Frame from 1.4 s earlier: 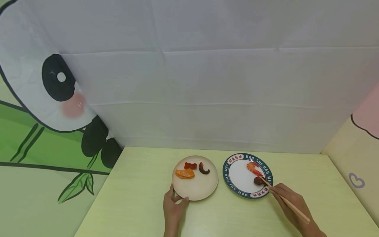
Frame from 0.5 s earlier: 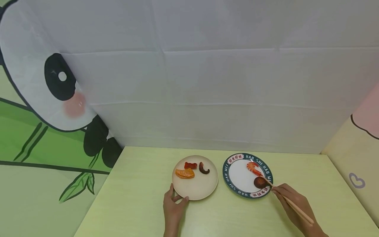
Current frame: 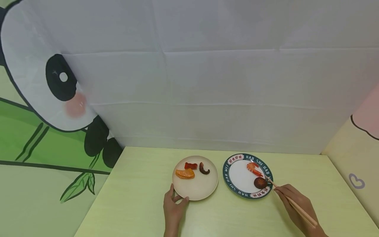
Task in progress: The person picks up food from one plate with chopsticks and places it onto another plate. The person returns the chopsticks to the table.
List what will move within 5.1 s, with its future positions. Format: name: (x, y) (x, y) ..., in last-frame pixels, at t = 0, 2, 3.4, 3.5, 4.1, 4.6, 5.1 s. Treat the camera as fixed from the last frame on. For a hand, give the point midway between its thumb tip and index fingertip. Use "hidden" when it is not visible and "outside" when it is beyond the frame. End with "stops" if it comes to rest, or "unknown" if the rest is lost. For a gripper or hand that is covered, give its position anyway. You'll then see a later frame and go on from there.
pair of wooden chopsticks: (292, 203) hidden (258, 197) (257, 197) (251, 196) (246, 196) (242, 197)

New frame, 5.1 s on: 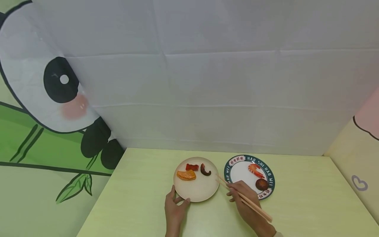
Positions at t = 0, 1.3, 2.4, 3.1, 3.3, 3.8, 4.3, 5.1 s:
pair of wooden chopsticks: (244, 199) (242, 199) (238, 195) (235, 191) (235, 190) (234, 190) (233, 189) (231, 186)
right hand: (223, 187) (221, 188) (218, 183) (217, 180) (216, 180) (215, 180) (215, 178) (213, 176)

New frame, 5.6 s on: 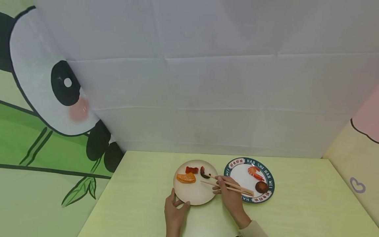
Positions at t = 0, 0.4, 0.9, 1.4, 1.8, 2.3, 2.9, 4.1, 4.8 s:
pair of wooden chopsticks: (229, 186) (227, 185) (226, 182) (226, 181) (226, 181) (227, 181) (230, 181) (236, 183) (239, 184)
right hand: (211, 177) (211, 175) (211, 174) (210, 173) (210, 173) (212, 173) (215, 174) (220, 175) (222, 176)

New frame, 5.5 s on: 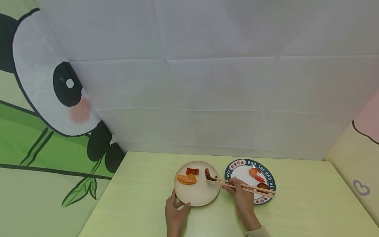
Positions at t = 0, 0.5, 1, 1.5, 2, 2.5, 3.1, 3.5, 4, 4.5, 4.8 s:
pair of wooden chopsticks: (242, 187) (245, 187) (248, 188) (252, 188) (256, 188) (261, 189) (266, 191) (271, 192) (275, 193) (278, 194) (280, 194)
dark brown curved food piece: (209, 177) (211, 176) (213, 176) (217, 176) (221, 175) (224, 174) (231, 175) (234, 175) (238, 174) (240, 175) (242, 175)
right hand: (226, 178) (228, 177) (232, 178) (235, 178) (240, 178) (243, 178) (250, 179) (253, 179) (257, 179) (260, 179) (261, 180)

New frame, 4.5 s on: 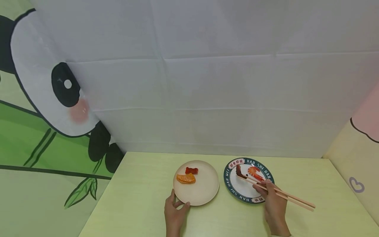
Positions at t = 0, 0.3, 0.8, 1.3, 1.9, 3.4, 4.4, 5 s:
dark brown curved food piece: (240, 174) (242, 174) (243, 176) (245, 177) (245, 178) (247, 180) stops

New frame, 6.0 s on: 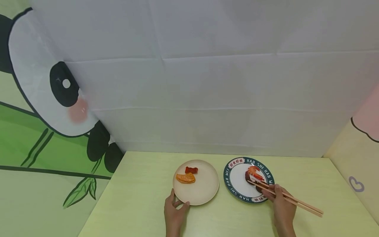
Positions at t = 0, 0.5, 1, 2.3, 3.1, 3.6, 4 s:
pair of wooden chopsticks: (285, 197) (285, 195) (280, 193) (256, 192) (243, 191) (238, 191) (233, 191)
right hand: (268, 182) (267, 179) (262, 177) (238, 179) (226, 181) (220, 181) (216, 181)

